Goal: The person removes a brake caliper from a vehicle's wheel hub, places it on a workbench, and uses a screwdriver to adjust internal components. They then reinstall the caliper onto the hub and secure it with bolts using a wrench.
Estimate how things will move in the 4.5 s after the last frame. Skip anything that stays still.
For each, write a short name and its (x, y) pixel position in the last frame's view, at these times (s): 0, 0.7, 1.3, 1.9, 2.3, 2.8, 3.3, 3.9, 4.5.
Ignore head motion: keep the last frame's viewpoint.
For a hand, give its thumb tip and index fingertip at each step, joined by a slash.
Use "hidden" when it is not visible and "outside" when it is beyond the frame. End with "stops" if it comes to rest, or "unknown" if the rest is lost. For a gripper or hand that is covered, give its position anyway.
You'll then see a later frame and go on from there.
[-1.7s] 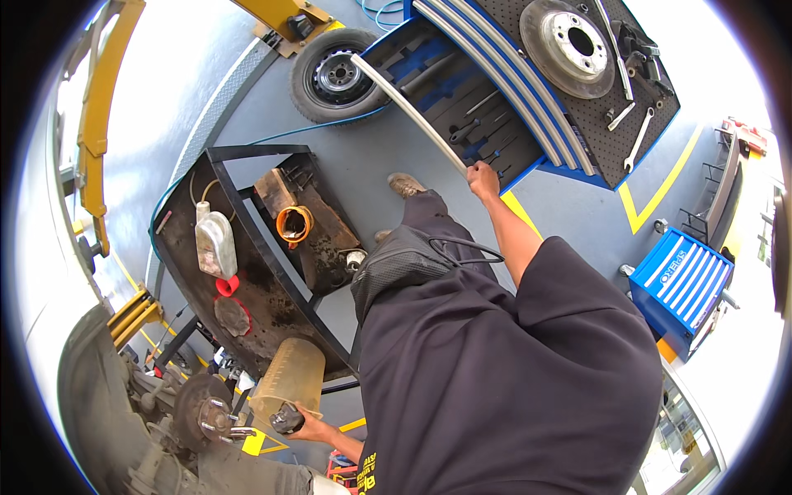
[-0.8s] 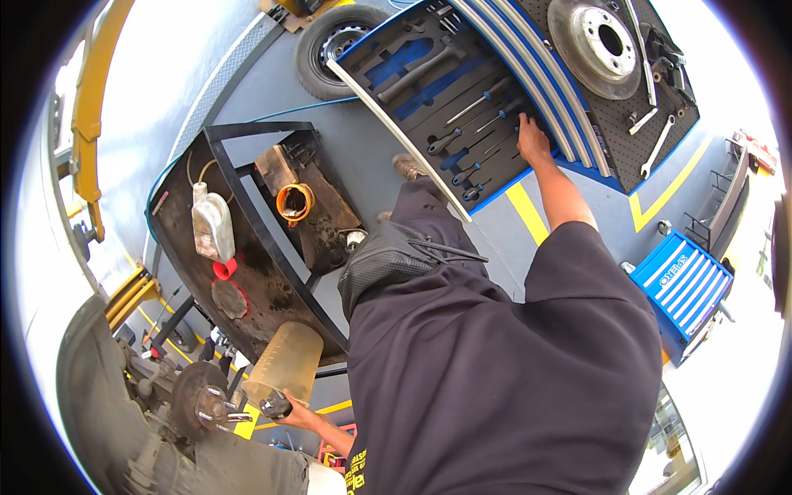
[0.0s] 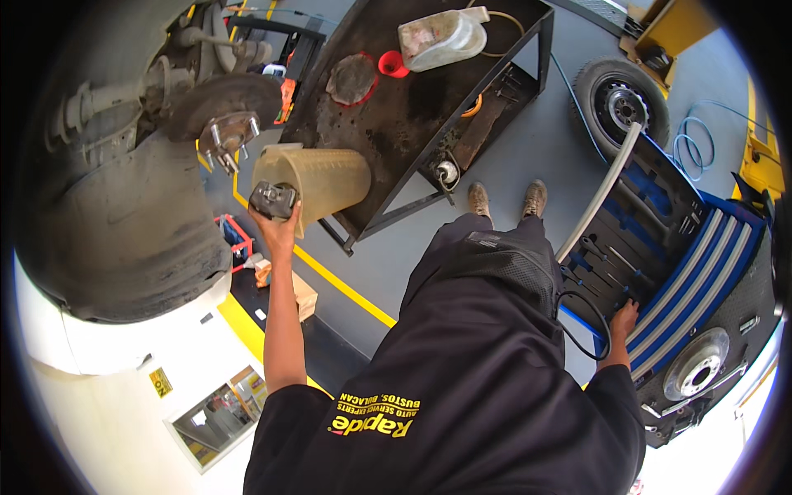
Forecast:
dark metal brake caliper: (273, 200) (282, 195) (288, 184) (282, 183) (284, 181) (281, 186) (282, 189) stops
screwdriver with blue and black handle: hidden (670, 254) (299, 210) (292, 203) (290, 205) (283, 210) (270, 214) (271, 221) (279, 222)
brake pad with metal clip: (278, 198) (284, 190) (288, 177) (285, 176) (285, 173) (284, 180) (284, 187) (280, 185) (280, 192)
left hand: (299, 202)/(255, 193) (311, 197)/(257, 191) (312, 194)/(265, 174) (308, 192)/(262, 169) (308, 187)/(262, 169) (306, 191)/(257, 173) (306, 197)/(256, 177) (304, 192)/(258, 179) (306, 200)/(256, 184)
right hand: (626, 309)/(631, 300) (669, 279)/(676, 269) (329, 229)/(307, 205) (322, 227)/(291, 203) (322, 246)/(296, 212) (303, 228)/(285, 209) (289, 235)/(277, 214) (281, 256)/(273, 218) (288, 240)/(279, 216)

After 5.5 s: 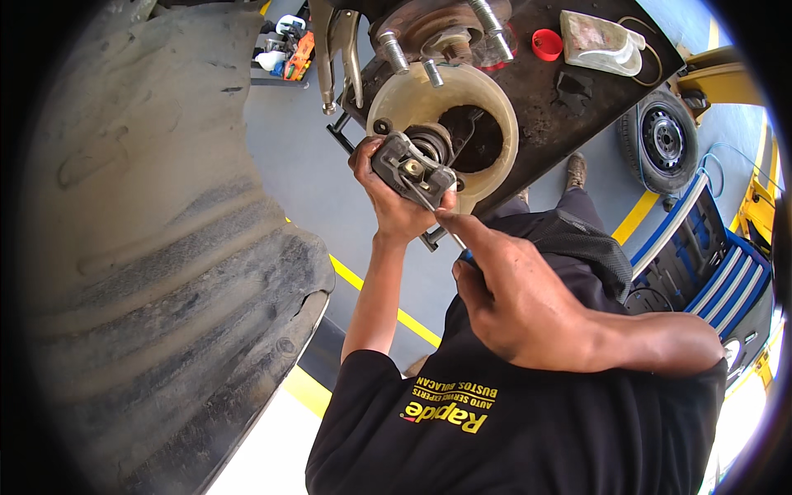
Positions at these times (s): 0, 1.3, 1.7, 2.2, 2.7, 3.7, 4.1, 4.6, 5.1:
dark metal brake caliper: (415, 166) (420, 145) (415, 141) (406, 141) (393, 147) (418, 194) (444, 211) (550, 167) (544, 129)
screwdriver with blue and black handle: (445, 225) (439, 202) (554, 189) (659, 140) (577, 100) (620, 61) (616, 69) (608, 85) (572, 90)
brake pad with metal clip: (415, 167) (418, 147) (414, 139) (403, 139) (367, 148) (392, 221) (422, 244) (541, 190) (544, 140)
metal caliper piston: (426, 144) (434, 128) (429, 128) (419, 120) (388, 138) (404, 194) (430, 213) (540, 154) (542, 127)
dirty whitish plastic container: (601, 43) (601, 43) (601, 43) (601, 43) (601, 43) (607, 41) (594, 1) stops
left hand: (453, 184)/(377, 141) (450, 170)/(389, 123) (452, 166)/(383, 112) (446, 158)/(361, 111) (400, 159)/(335, 136) (422, 210)/(369, 210) (450, 222)/(395, 235) (585, 164)/(488, 209) (570, 134)/(521, 145)
right hand: (468, 274)/(450, 216) (453, 258)/(447, 209) (579, 239)/(543, 180) (658, 184)/(659, 170) (560, 102)/(555, 111) (610, 80)/(609, 57) (601, 28)/(587, 4) (605, 93)/(602, 128) (566, 112)/(563, 108)

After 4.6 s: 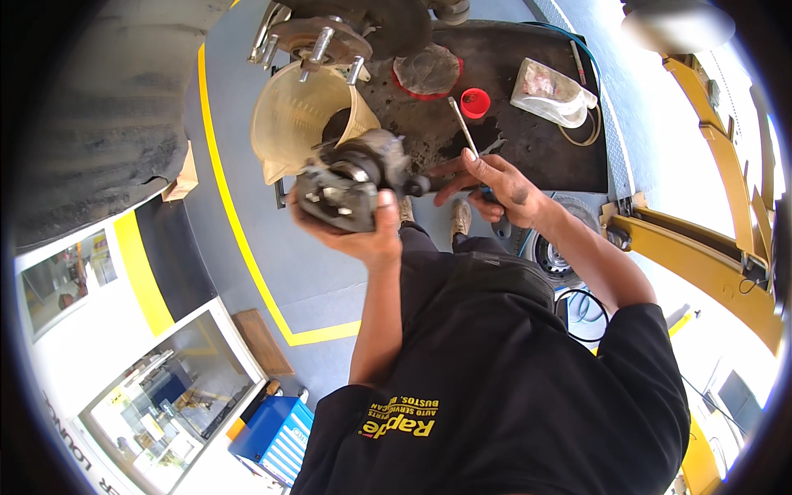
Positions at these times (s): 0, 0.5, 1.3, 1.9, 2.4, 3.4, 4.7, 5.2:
dark metal brake caliper: (355, 179) (419, 164) (423, 152) stops
screwdriver with blue and black handle: (474, 151) (469, 148) (484, 149) (465, 186) (458, 179) (441, 189) (434, 198) (457, 208)
brake pad with metal clip: (337, 192) (413, 172) (424, 169) (425, 174) (426, 173) (428, 173) (438, 160) (435, 164)
metal caliper piston: (353, 166) (418, 161) (423, 160) (423, 164) (424, 165) (425, 164) hidden hidden
left hand: (385, 191)/(293, 185) (439, 180)/(388, 165) (430, 188)/(420, 126) (409, 184)/(408, 130) (408, 181)/(405, 128) (409, 181)/(406, 129) (431, 166)/(423, 158) (425, 173)/(415, 169)
right hand: (459, 153)/(448, 182) (449, 162)/(450, 158) (495, 168)/(485, 146) (489, 196)/(471, 178) (486, 189)/(465, 177) (457, 216)/(449, 187) (431, 215)/(438, 202) (460, 230)/(466, 222)

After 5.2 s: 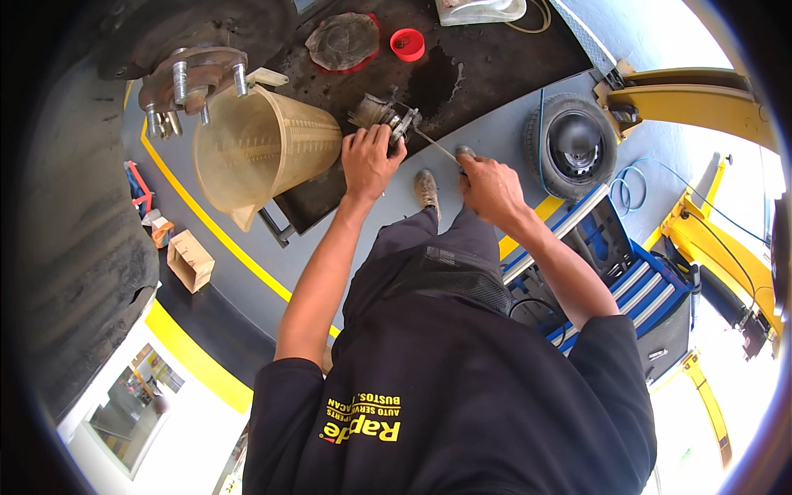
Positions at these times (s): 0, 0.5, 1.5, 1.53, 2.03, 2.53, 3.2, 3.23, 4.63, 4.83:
dark metal brake caliper: (385, 120) (385, 121) (393, 112) (391, 114) (392, 113) (393, 113) (394, 117) (394, 117) (383, 99) (383, 99)
screwdriver with blue and black handle: (450, 156) (458, 141) (434, 93) (433, 93) (428, 98) (422, 99) (422, 126) (422, 126) (534, 11) outside
brake pad with metal clip: (405, 124) (403, 125) (408, 121) (405, 122) (406, 120) (406, 122) (406, 128) (406, 128) (494, 43) (552, 4)
left hand: (400, 138)/(387, 139) (404, 139)/(388, 133) (408, 131)/(396, 115) (409, 131)/(397, 116) (409, 130)/(398, 115) (409, 131)/(400, 115) (412, 137)/(402, 124) (412, 138)/(402, 127) (439, 29)/(452, 40) outside/(477, 9)
right hand: (466, 176)/(467, 165) (475, 157)/(468, 137) (440, 78)/(436, 73) (442, 77)/(440, 73) (444, 91)/(447, 83) (441, 84)/(439, 81) (451, 132)/(447, 127) (452, 138)/(448, 134) (525, 44)/(526, 62) (583, 8)/(579, 22)

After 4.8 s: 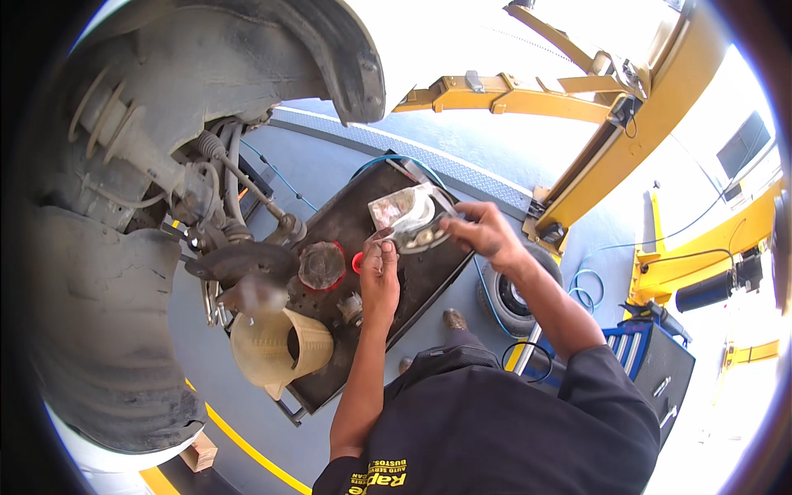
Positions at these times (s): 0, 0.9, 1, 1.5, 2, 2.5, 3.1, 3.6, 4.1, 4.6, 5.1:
dark metal brake caliper: (350, 308) (350, 308) (350, 308) (359, 314) (365, 324) (366, 325) (366, 317) (272, 378) (247, 365) (236, 361) (226, 360)
screwdriver with blue and black handle: (443, 202) (514, 106) (520, 98) (448, 245) (447, 234) stops
brake pad with metal clip: (421, 235) (498, 101) (497, 83) hidden hidden hidden hidden hidden hidden hidden hidden
metal caliper piston: hidden hidden (360, 323) (362, 323) hidden hidden hidden (293, 359) (259, 347) (257, 348) (269, 339)
left hand: (383, 242)/(393, 242) (345, 363)/(342, 363) (343, 360)/(341, 361) (340, 313)/(332, 316) (356, 306)/(337, 315) (345, 307)/(336, 317) (360, 323)/(347, 332) (254, 381)/(257, 378) (231, 373)/(232, 367) (222, 372)/(223, 365) (210, 364)/(209, 364)
right hand: (443, 220)/(447, 227) (504, 90)/(503, 101) (505, 108)/(509, 117) (460, 249)/(452, 237) (374, 319)/(380, 326) (370, 321)/(372, 327) (377, 311)/(380, 309) (295, 371)/(297, 361) (259, 356)/(258, 350) (252, 341)/(258, 342) (261, 333)/(268, 332)

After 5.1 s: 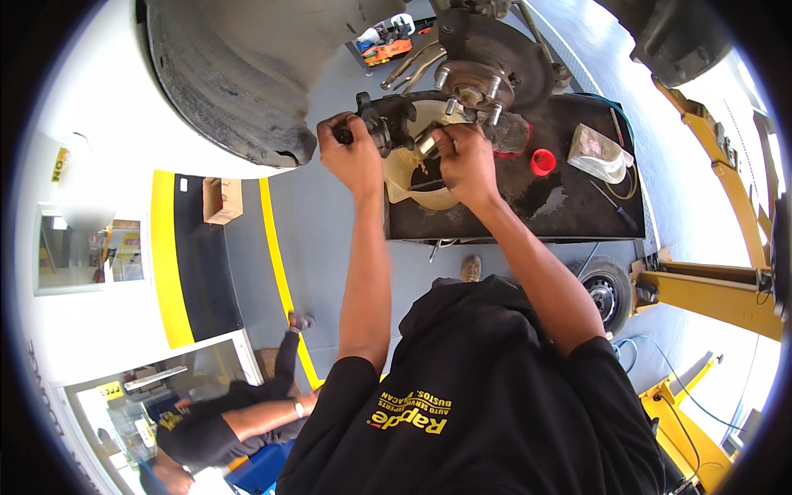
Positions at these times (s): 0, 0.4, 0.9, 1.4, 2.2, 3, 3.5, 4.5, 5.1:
dark metal brake caliper: (379, 124) (391, 124) (403, 135) (397, 144) (378, 157) (497, 171) (534, 143) hidden hidden
metal caliper piston: (428, 142) (444, 147) (509, 149) hidden hidden hidden hidden hidden (452, 119)
translucent measuring jug: (421, 163) (421, 163) (421, 163) (412, 177) (421, 183) stops
left hand: (351, 118)/(346, 118) (371, 111)/(364, 110) (388, 123)/(382, 121) (375, 132)/(370, 131) (335, 155)/(350, 149) (441, 180)/(456, 170) (347, 206)/(340, 188) (342, 231)/(341, 232) (345, 212)/(349, 220)
right hand: (437, 129)/(441, 134) (447, 139)/(450, 137) (513, 139)/(508, 147) (460, 130)/(453, 124) (475, 167)/(479, 158) (515, 156)/(517, 156) (531, 141)/(530, 151) (573, 198)/(568, 195) (572, 225)/(562, 240)

